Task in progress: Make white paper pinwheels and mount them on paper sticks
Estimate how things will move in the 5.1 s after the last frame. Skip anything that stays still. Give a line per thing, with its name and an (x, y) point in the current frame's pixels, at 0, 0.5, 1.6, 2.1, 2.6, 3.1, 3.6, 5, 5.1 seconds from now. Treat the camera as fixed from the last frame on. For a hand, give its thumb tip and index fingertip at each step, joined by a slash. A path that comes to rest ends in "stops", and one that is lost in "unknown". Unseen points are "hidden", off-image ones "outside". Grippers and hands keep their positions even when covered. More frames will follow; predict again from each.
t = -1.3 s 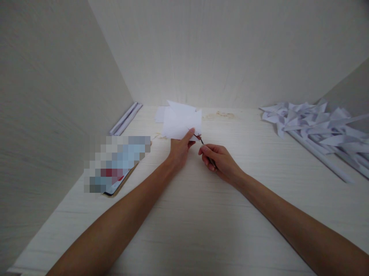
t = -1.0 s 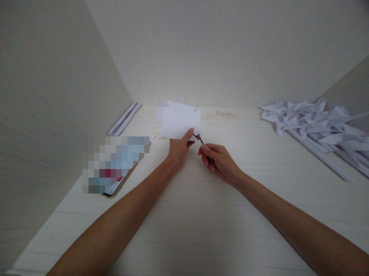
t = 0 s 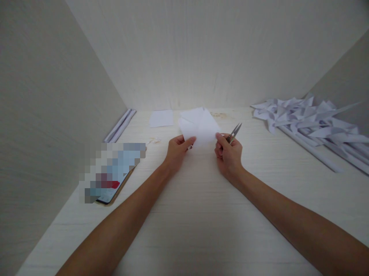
white paper square with slits (pinwheel head): (199, 127) (193, 129) (202, 129) (185, 130) (176, 127) (176, 127) (175, 125) (189, 127) (189, 126)
small metal thread snips: (234, 134) (230, 133) (235, 140) (223, 129) hidden hidden hidden hidden hidden
left hand: (196, 138)/(195, 139) (191, 136)/(190, 134) (188, 138)/(189, 134) (190, 138)/(186, 135) (180, 134)/(175, 132) (180, 133)/(175, 132) (180, 132)/(174, 129) (195, 138)/(191, 135) (196, 138)/(192, 135)
right hand: (215, 133)/(221, 139) (215, 133)/(219, 137) (211, 138)/(221, 143) (213, 127)/(213, 134) unknown

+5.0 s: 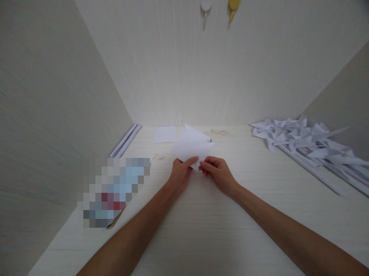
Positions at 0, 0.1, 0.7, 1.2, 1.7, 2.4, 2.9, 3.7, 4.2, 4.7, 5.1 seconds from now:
white paper square with slits (pinwheel head): (193, 146) (193, 145) (195, 146) (194, 147) (188, 146) (191, 147) (196, 142) (192, 149) (191, 147) (184, 145) (188, 145)
left hand: (199, 157)/(196, 154) (200, 157)/(196, 154) (202, 158)/(200, 159) (203, 158)/(200, 160) (197, 154)/(193, 150) (201, 156)/(196, 153) (192, 151)/(189, 151) (200, 158)/(198, 156) (200, 157)/(198, 159) (194, 153)/(189, 149) (199, 155)/(195, 154)
right hand: (199, 163)/(200, 169) (199, 163)/(200, 168) (199, 164)/(202, 171) (199, 166)/(201, 170) (196, 168)/(198, 167) (195, 166)/(200, 172) (207, 154)/(209, 159) (199, 162)/(199, 169) (198, 164)/(199, 169) (196, 168)/(199, 168) (197, 163)/(199, 170)

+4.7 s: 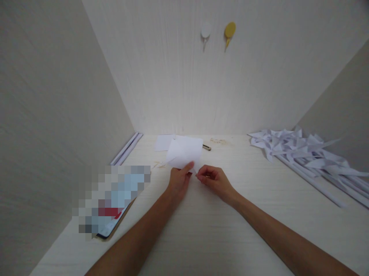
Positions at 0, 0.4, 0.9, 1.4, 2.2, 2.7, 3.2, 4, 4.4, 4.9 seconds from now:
white paper square with slits (pinwheel head): (185, 153) (189, 154) (191, 155) (198, 154) (198, 155) (196, 154) (199, 161) (184, 153) (187, 157) (195, 156)
left hand: (194, 162)/(190, 158) (200, 164)/(196, 163) (186, 157)/(185, 156) (196, 160)/(195, 160) (201, 166)/(198, 164) (201, 166)/(199, 166) (205, 169)/(200, 163) (191, 161)/(186, 153) (192, 162)/(187, 157) (196, 162)/(193, 161)
right hand: (197, 177)/(200, 177) (198, 172)/(199, 180) (203, 167)/(205, 172) (214, 158)/(215, 163) (197, 176)/(201, 178) (201, 170)/(201, 176) (204, 175)/(203, 171) (200, 172)/(200, 172) (198, 175)/(199, 176) (198, 177)/(201, 177)

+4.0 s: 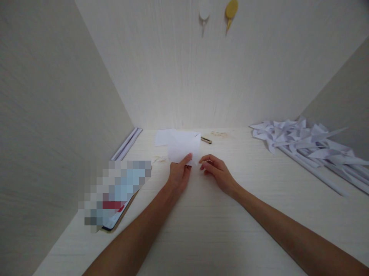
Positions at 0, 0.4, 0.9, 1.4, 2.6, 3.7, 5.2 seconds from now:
white paper square with slits (pinwheel head): (184, 146) (187, 150) (196, 150) (197, 151) (185, 149) (199, 152) (200, 155)
left hand: (191, 154)/(186, 147) (193, 155)/(188, 150) (197, 155)/(194, 154) (200, 158)/(197, 155) (191, 154)/(184, 144) (199, 156)/(198, 154) (201, 159)/(199, 154)
right hand: (200, 165)/(200, 165) (199, 168)/(200, 169) (199, 170)/(202, 170) (213, 154)/(217, 156) (203, 166)/(201, 160) (204, 159)/(203, 158) (205, 158)/(207, 159)

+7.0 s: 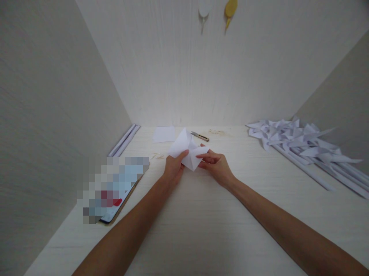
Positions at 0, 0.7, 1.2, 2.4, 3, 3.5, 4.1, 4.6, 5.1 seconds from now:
white paper square with slits (pinwheel head): (189, 150) (195, 152) (195, 152) (201, 161) (195, 157) (194, 154) (197, 155) stops
left hand: (189, 150)/(185, 144) (198, 155)/(196, 152) (199, 155)/(196, 153) (200, 159)/(202, 159) (194, 153)/(191, 150) (194, 152)/(191, 152) (197, 155)/(196, 157) (199, 157)/(199, 157) (201, 157)/(199, 156)
right hand: (197, 165)/(197, 157) (200, 156)/(200, 159) (200, 156)/(201, 159) (204, 157)/(214, 148) (206, 156)/(209, 151) (198, 158)/(199, 159) (200, 154)/(200, 162) (200, 155)/(200, 161) unknown

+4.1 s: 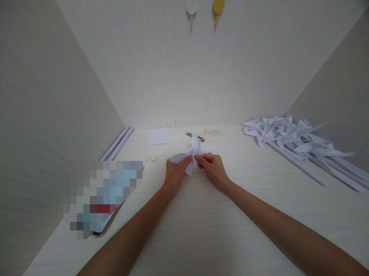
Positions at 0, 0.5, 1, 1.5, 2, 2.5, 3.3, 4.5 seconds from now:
white paper square with slits (pinwheel head): (191, 156) (193, 155) (194, 156) (195, 169) (196, 172) (185, 155) (192, 152) (194, 152)
left hand: (192, 157)/(191, 159) (193, 158)/(194, 159) (196, 159)/(194, 157) (194, 166)/(192, 167) (196, 171)/(191, 174) (182, 153)/(182, 152) (192, 157)/(191, 154) (193, 158)/(193, 157)

